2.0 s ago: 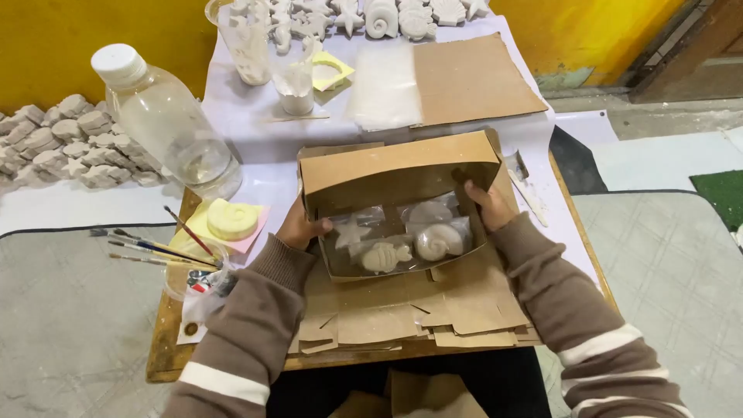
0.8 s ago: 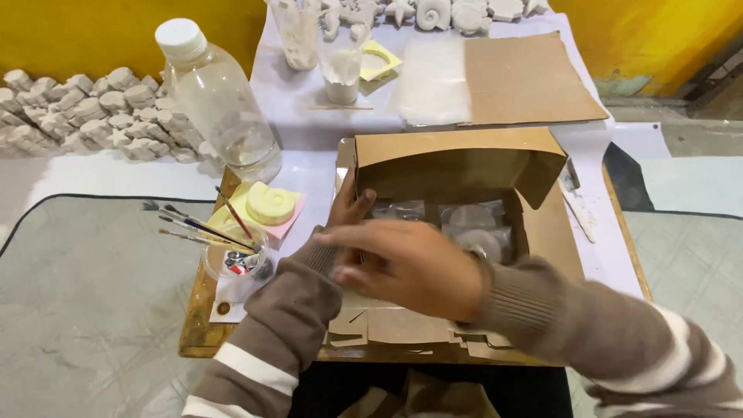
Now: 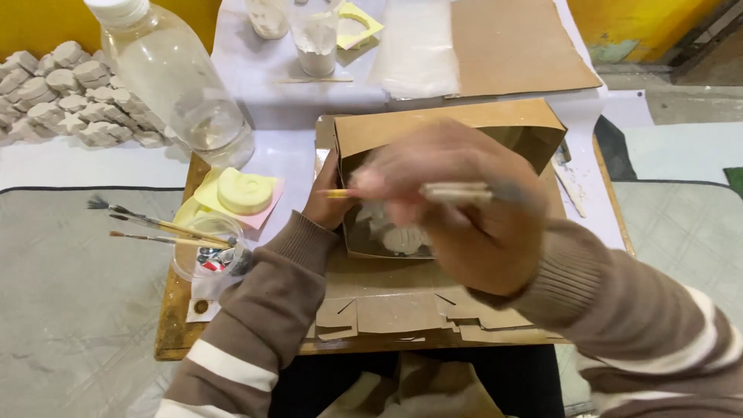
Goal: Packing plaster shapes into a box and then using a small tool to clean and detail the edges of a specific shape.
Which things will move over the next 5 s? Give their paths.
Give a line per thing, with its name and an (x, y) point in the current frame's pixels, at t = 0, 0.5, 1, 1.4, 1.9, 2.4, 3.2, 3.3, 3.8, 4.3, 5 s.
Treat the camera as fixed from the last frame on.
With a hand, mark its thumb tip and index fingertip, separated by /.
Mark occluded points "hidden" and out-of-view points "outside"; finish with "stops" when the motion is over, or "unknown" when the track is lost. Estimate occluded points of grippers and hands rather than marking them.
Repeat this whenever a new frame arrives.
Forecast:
red-handled paintbrush: (389, 193) (419, 198) (438, 194) stops
clear cup of brushes and paint tubes: (212, 251) (212, 251) (212, 251) (213, 246) (359, 277) (363, 273) (210, 285) (193, 287) (194, 272) (203, 271) (203, 271)
left hand: (365, 186)/(355, 142) (343, 179)/(340, 128) (344, 293)/(292, 270) (264, 244)/(196, 233) (361, 272)/(331, 256) (358, 269)/(329, 252) (253, 266)/(184, 266) (234, 266)/(158, 276) (238, 260)/(158, 264) (288, 375)/(266, 363) (318, 193)/(304, 145)
right hand: (363, 205)/(359, 198) (427, 195)/(419, 190) (418, 223)/(429, 224) (396, 245)/(394, 234) (377, 277)/(362, 265) (361, 273)/(357, 247) (438, 198)/(434, 203) (436, 196)/(435, 203) (503, 206)/(502, 199) (538, 177)/(564, 131) (517, 179)/(546, 129)

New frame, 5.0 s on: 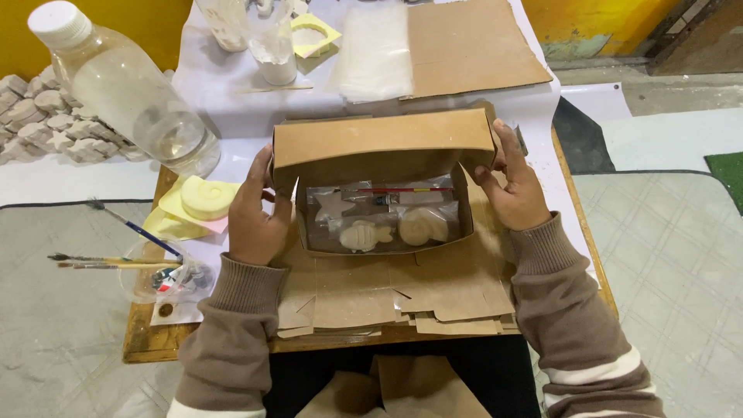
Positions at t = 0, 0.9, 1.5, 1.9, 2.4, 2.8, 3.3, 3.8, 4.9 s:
brown cardboard box with lid: (385, 180) (389, 212) (389, 210) (390, 207) (389, 205) (373, 208) stops
clear cup of brushes and paint tubes: (166, 273) (166, 273) (166, 273) (166, 273) (166, 273) (165, 273) (165, 280) (162, 285) (172, 295)
single yellow silicone mold: (311, 36) (311, 36) (311, 36) (311, 36) (311, 36) (311, 36) (311, 36) (316, 24) (277, 1)
short plastic cup with plaster residue: (273, 51) (273, 51) (273, 51) (273, 51) (273, 51) (273, 51) (273, 51) (273, 51) outside
left hand: (282, 192)/(262, 146) (290, 248)/(318, 197) (319, 265)/(326, 205) (332, 255)/(329, 211) (264, 300)/(246, 317) (207, 273)/(87, 298) (213, 274)/(166, 274) (213, 277)/(165, 273) (222, 283)/(173, 275)
right hand: (478, 171)/(500, 120) (486, 230)/(447, 188) (459, 250)/(433, 204) (447, 248)/(425, 206) (452, 247)/(425, 209) (440, 157)/(428, 123) (342, 26)/(344, 37) (346, 28)/(351, 32) (266, 10)/outside

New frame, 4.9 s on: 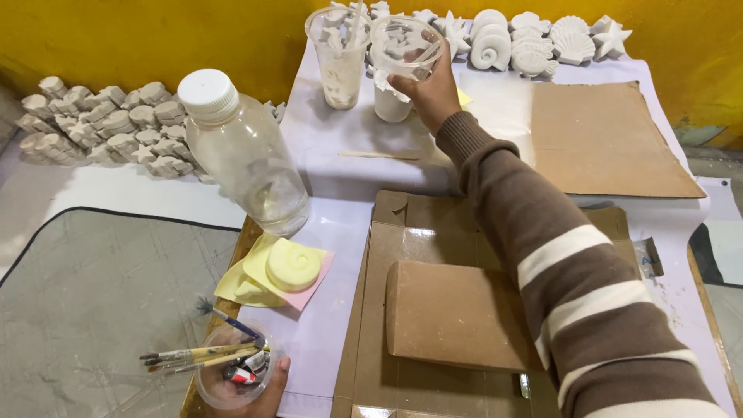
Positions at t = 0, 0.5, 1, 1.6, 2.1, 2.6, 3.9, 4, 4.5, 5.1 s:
clear cup of brushes and paint tubes: (236, 368) (239, 371) (241, 371) (260, 371) (176, 250) (212, 232) (288, 239) (294, 234) (402, 122) (398, 120)
short plastic cup with plaster residue: (401, 70) (398, 63) (400, 67) (393, 84) stops
clear water bottle with white cap: (246, 157) (246, 157) (246, 157) (246, 157) (235, 150) (321, 78) (341, 80) stops
left hand: (287, 360)/(238, 341) (289, 363)/(233, 341) (290, 363)/(234, 338) (272, 343)/(272, 332) (216, 241)/(151, 225) (246, 235)/(173, 222) (323, 256)/(264, 211) (324, 275)/(279, 211) (282, 242)/(270, 202) (286, 232)/(275, 199)
right hand: (388, 77)/(424, 34) (389, 70)/(431, 26) (381, 78)/(450, 32) (364, 301)/(327, 254) (233, 205)/(277, 95) (287, 91)/(367, 10) (313, 209)/(304, 215) (325, 212)/(316, 207) (438, 97)/(431, 91) (420, 84)/(428, 87)

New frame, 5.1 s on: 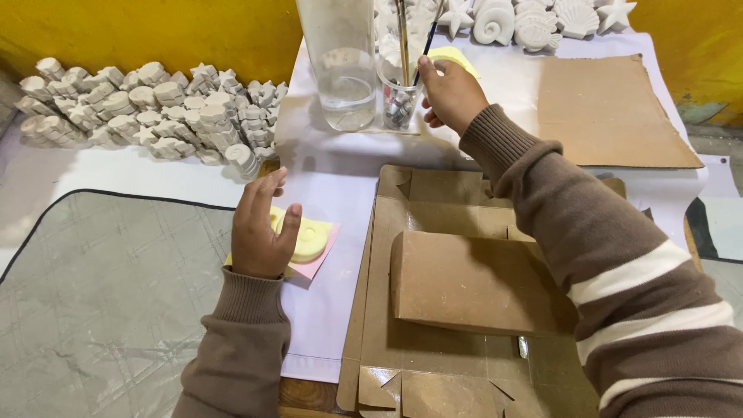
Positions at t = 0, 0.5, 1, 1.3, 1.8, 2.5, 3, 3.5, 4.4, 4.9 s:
brown cardboard box with lid: (488, 284) (488, 284) (488, 284) (488, 284) (488, 284) (488, 284) (488, 284) (488, 284) (497, 278) (435, 304)
stack of yellow and pink molds: (302, 242) (307, 257) (299, 270) (419, 273) (563, 287) (528, 270) (466, 76) (451, 102) (474, 113) (474, 113)
left hand: (293, 204)/(282, 172) (319, 257)/(290, 210) (295, 245)/(272, 207) (393, 240)/(349, 185) (553, 281)/(532, 217) (487, 274)/(487, 225) (400, 204)/(405, 190) (399, 203)/(404, 192) (417, 291)/(397, 284) (347, 347)/(344, 297)
right hand: (422, 57)/(430, 62) (530, 183)/(524, 140) (573, 256)/(563, 234) (554, 273)/(546, 244) (547, 284)/(548, 238) (543, 271)/(531, 228) (492, 81)/(480, 82) (463, 93)/(487, 104) (583, 288)/(581, 278) (599, 281)/(571, 249)

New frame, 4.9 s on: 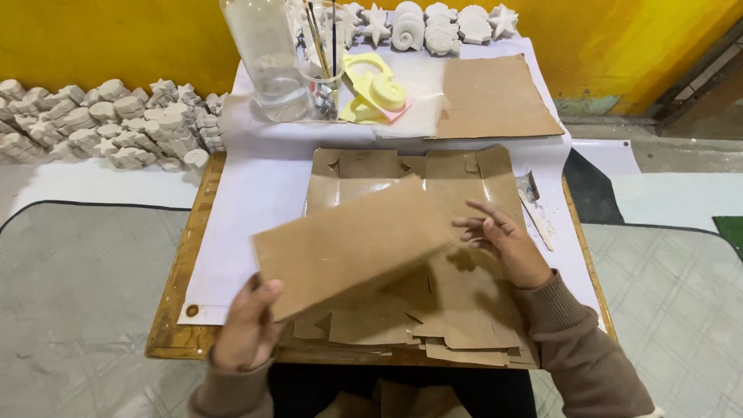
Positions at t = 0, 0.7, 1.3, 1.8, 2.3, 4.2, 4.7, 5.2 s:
brown cardboard box with lid: (354, 247) (227, 204) (227, 208) stops
white plaster scallop shell: (475, 28) (475, 28) (475, 28) (475, 28) (475, 28) (475, 28) (471, 31) (484, 6)
left hand: (279, 283)/(281, 251) (208, 248)/(206, 242) (196, 271)/(199, 262) (183, 278)/(195, 258) (317, 236)/(322, 224) unknown
right hand: (486, 222)/(470, 204) (499, 213)/(491, 198) (565, 202)/(561, 187) (532, 204)/(529, 196) (518, 209)/(520, 205) (466, 27)/(468, 10) (473, 33)/(473, 16) (490, 17)/(490, 5)

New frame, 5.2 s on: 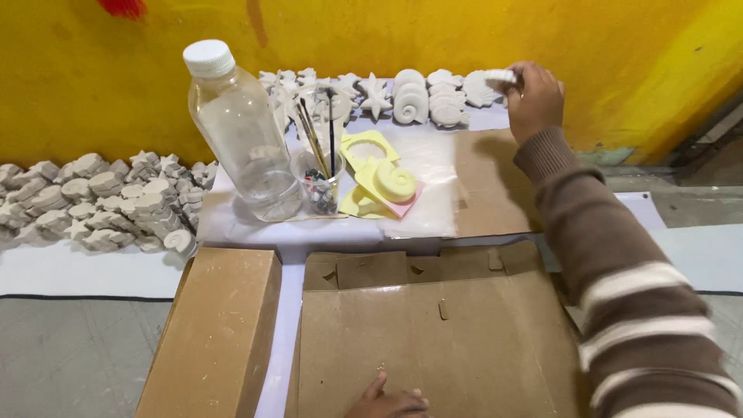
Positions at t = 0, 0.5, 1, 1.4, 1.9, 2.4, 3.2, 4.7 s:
white plaster scallop shell: (502, 79) outside (387, 362) (374, 354) (394, 350) (420, 366) (401, 353) (406, 361)
small flat scraping tool: (601, 353) (601, 353) (572, 317) (577, 319) (543, 332) (462, 361) (474, 367) (450, 378)
left hand: outside outside (387, 385)/(387, 347) (372, 380)/(365, 331) (397, 379)/(392, 335) (426, 384)/(419, 342) (410, 370)/(403, 338) (426, 394)/(414, 339)
right hand: (509, 91)/(509, 78) outside (580, 322)/(582, 316) (578, 323)/(582, 324) (548, 341)/(537, 325) (475, 355)/(466, 347) (485, 363)/(476, 355) (469, 369)/(461, 365)

